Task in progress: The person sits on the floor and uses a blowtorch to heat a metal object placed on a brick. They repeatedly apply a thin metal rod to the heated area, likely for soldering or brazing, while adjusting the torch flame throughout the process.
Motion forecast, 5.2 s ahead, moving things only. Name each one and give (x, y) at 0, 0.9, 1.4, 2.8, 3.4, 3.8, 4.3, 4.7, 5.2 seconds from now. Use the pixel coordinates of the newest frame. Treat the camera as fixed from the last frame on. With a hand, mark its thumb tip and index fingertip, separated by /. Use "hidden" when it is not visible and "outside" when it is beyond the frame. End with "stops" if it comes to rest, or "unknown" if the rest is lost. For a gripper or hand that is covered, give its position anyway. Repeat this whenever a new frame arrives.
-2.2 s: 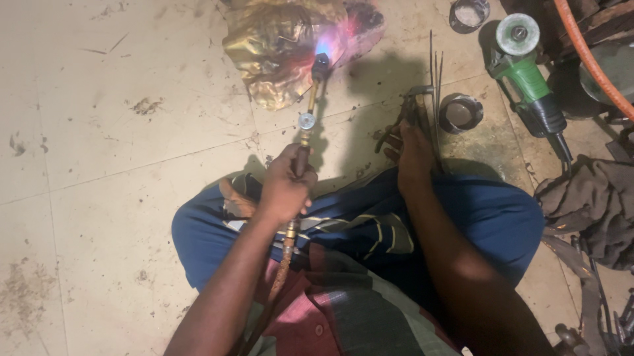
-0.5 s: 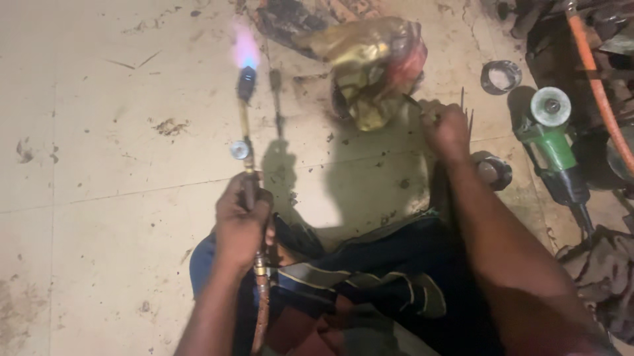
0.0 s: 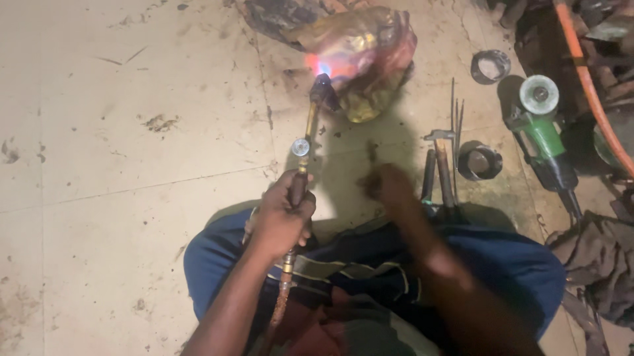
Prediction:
brass gas blowtorch: (304, 158) (347, 156) (360, 155) stops
thin dark metal tongs: (372, 162) (341, 192) hidden hidden hidden hidden hidden hidden hidden
left hand: (309, 204)/(311, 180) (351, 199)/(350, 178) (365, 195)/(356, 176) (358, 201)/(351, 187) stops
right hand: (369, 189)/(372, 182) (347, 200)/(344, 209) (327, 204)/(328, 201) stops

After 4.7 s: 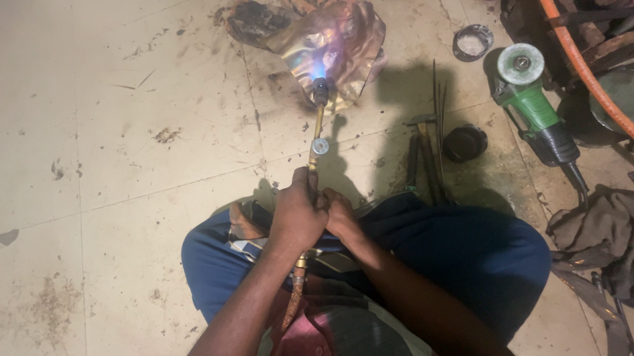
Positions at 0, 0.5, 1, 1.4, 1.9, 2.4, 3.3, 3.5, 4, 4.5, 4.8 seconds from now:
left hand: (319, 195)/(314, 182) (320, 195)/(314, 181) (319, 194)/(313, 183) (320, 196)/(312, 184) (320, 197)/(312, 185) (319, 194)/(312, 184) (317, 198)/(310, 192) stops

